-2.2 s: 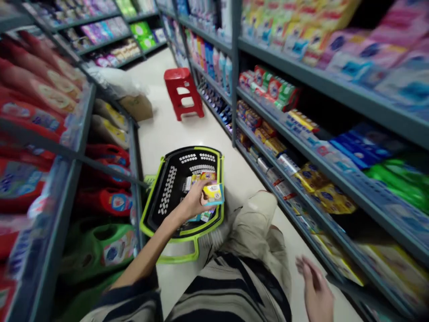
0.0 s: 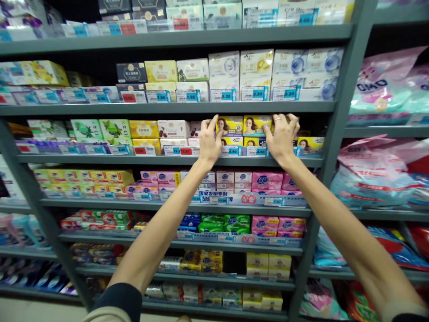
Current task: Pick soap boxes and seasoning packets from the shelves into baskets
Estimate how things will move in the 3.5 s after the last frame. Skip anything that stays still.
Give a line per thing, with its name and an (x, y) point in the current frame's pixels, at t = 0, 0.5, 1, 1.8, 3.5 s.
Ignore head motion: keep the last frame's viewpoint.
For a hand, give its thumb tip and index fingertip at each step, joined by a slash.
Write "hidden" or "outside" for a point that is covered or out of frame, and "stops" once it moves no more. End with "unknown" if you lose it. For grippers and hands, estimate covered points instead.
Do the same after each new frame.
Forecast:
yellow soap box with light blue stripe: (257, 125) (258, 125) (258, 125) (257, 124) (329, 153)
left hand: (221, 130)/(220, 115) (218, 134)/(219, 115) (217, 135)/(216, 116) (253, 158)/(252, 138) unknown
right hand: (263, 123)/(269, 116) (265, 125)/(269, 118) (269, 129)/(272, 115) (271, 141)/(268, 136) (336, 162)/(351, 158)

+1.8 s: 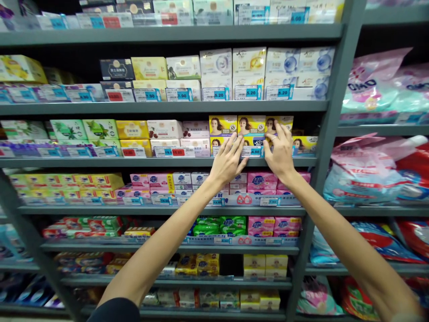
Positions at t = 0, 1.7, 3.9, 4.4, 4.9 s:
yellow soap box with light blue stripe: (251, 124) (323, 152) outside hidden outside
yellow soap box with purple stripe: (223, 124) (223, 124) hidden (208, 140) (238, 221)
right hand: (266, 141)/(262, 136) (330, 161)/(344, 157) outside unknown

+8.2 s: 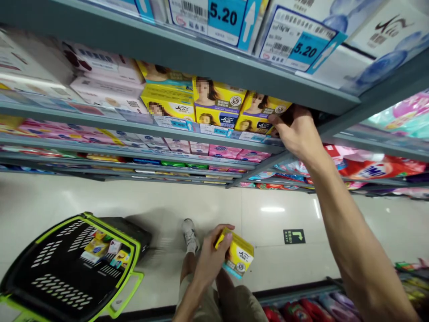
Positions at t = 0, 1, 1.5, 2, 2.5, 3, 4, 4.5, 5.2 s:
yellow soap box with light blue stripe: (237, 255) (224, 232) (278, 221) (273, 197) (258, 193) (182, 188) (186, 150) (189, 152) (196, 161)
left hand: (232, 231)/(234, 231) (214, 221)/(219, 217) (245, 151)/(241, 141) (241, 151)/(241, 146) (249, 197)/(240, 184) (181, 169)/(181, 159) (193, 150)/(190, 129) (196, 150)/(192, 129) (202, 153)/(193, 127)
right hand: (268, 116)/(274, 104) (253, 221)/(253, 202) (291, 232)/(293, 219) (283, 208)/(292, 193) (276, 197)/(283, 177) (224, 145)/(224, 130) (230, 146)/(226, 134) (230, 143)/(226, 130) (233, 142)/(227, 132)

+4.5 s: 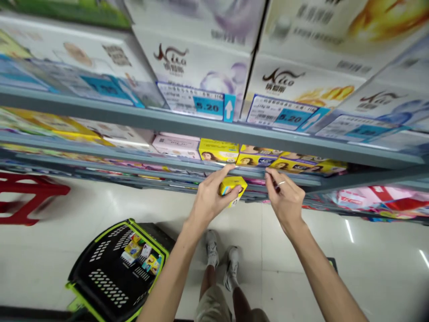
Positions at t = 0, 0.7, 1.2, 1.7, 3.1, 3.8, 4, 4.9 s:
yellow soap box with light blue stripe: (233, 189) (237, 197) (239, 195) (237, 195) (294, 222) (369, 189) (359, 184) (360, 171)
left hand: (238, 187)/(235, 167) (243, 188)/(236, 165) (243, 189)/(234, 166) (242, 190)/(235, 166) (283, 221)/(272, 215) (325, 198)/(327, 186) (320, 197)/(321, 184) (344, 178)/(335, 161)
right hand: (269, 180)/(266, 169) (273, 180)/(267, 170) (272, 181)/(267, 170) (273, 178)/(278, 158) (315, 237)/(310, 223) (336, 222)/(342, 207) (326, 227)/(328, 214) (293, 246)/(291, 233)

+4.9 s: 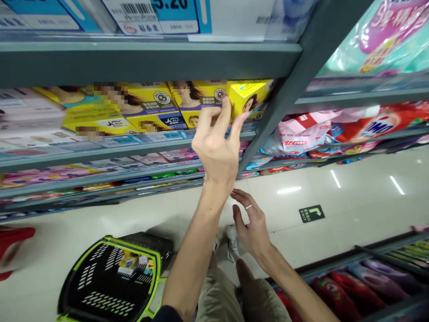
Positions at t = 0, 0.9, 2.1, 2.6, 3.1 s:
left hand: (243, 113)/(235, 98) (236, 93)/(228, 104) (185, 160)/(186, 153) (218, 254)/(224, 250) (184, 250)/(192, 243)
right hand: (237, 208)/(230, 196) (232, 210)/(225, 198) (234, 131)/(233, 108) (154, 102)/(171, 96) (156, 105)/(169, 104)

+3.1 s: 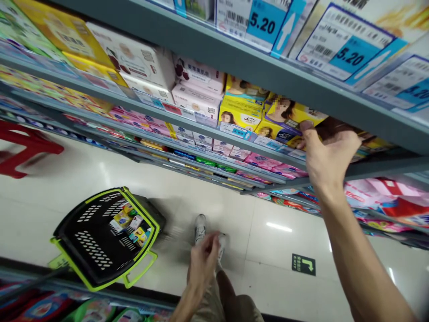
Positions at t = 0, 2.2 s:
left hand: (217, 236)/(220, 233) (276, 118)/(268, 105)

